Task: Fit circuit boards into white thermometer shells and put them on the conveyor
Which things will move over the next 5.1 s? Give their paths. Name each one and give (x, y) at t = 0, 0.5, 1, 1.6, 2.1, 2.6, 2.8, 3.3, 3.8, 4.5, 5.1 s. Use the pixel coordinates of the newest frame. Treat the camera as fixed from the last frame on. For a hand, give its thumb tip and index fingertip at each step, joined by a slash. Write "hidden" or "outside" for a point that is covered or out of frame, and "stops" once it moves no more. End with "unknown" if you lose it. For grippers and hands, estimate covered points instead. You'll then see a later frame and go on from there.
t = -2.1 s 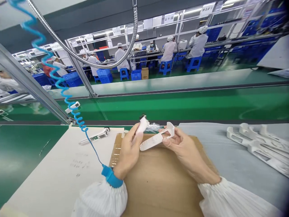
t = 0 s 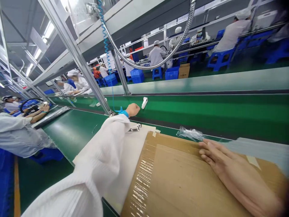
white thermometer body with circuit board: (135, 127) (150, 128) (186, 142) (179, 134) (185, 139) (175, 134) (178, 130) (212, 146) (203, 144) (211, 151) (160, 106)
white thermometer front cover: hidden hidden hidden hidden hidden (192, 138) (196, 142) (215, 150) (204, 149) (212, 149) (161, 105)
right hand: (205, 143)/(201, 142) (203, 143)/(201, 141) (202, 150)/(202, 156) (274, 157)/(272, 154) outside (198, 140)/(195, 129) (211, 142)/(207, 131) (231, 137)/(207, 138) (217, 137)/(202, 138) (226, 137)/(217, 141) (218, 139)/(209, 141)

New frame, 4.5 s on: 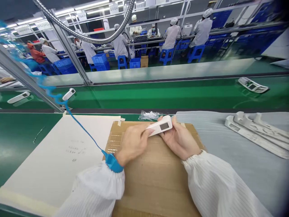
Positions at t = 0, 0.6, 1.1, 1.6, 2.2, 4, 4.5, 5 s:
white thermometer body with circuit board: (159, 128) (122, 93) stops
white thermometer front cover: (159, 126) (122, 92) stops
left hand: (152, 128)/(155, 131) (120, 94)/(118, 93) (139, 120)/(137, 117) (137, 121)/(135, 118) (136, 121)/(134, 118) unknown
right hand: (170, 112)/(165, 117) (165, 116)/(160, 119) (147, 137)/(151, 129) (146, 139)/(151, 131) (150, 139)/(153, 130) unknown

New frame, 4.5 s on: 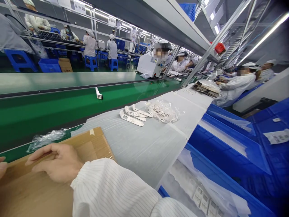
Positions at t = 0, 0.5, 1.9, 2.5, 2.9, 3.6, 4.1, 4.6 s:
white thermometer body with circuit board: (98, 93) (98, 93) (55, 148) (36, 162) outside outside outside outside
right hand: (19, 178)/(28, 162) (37, 162)/(38, 156) (68, 135)/(69, 130) (64, 145)/(70, 148) (57, 134)/(57, 136) (136, 103)/(139, 106) (42, 136)/(57, 122) (40, 151)/(48, 135)

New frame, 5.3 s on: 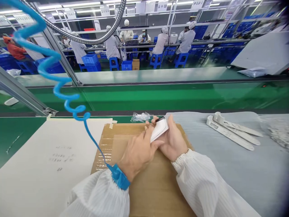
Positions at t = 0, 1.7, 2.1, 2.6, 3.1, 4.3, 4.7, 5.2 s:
white thermometer body with circuit board: (158, 129) (110, 107) (107, 97) (104, 96) stops
white thermometer front cover: (160, 133) (110, 106) (107, 95) (104, 95) stops
left hand: (158, 138)/(153, 126) (105, 110)/(105, 109) (110, 102)/(104, 100) (132, 124)/(132, 124) stops
right hand: (169, 114)/(156, 118) (152, 130)/(151, 120) (151, 131)/(150, 120) (151, 130)/(150, 122) stops

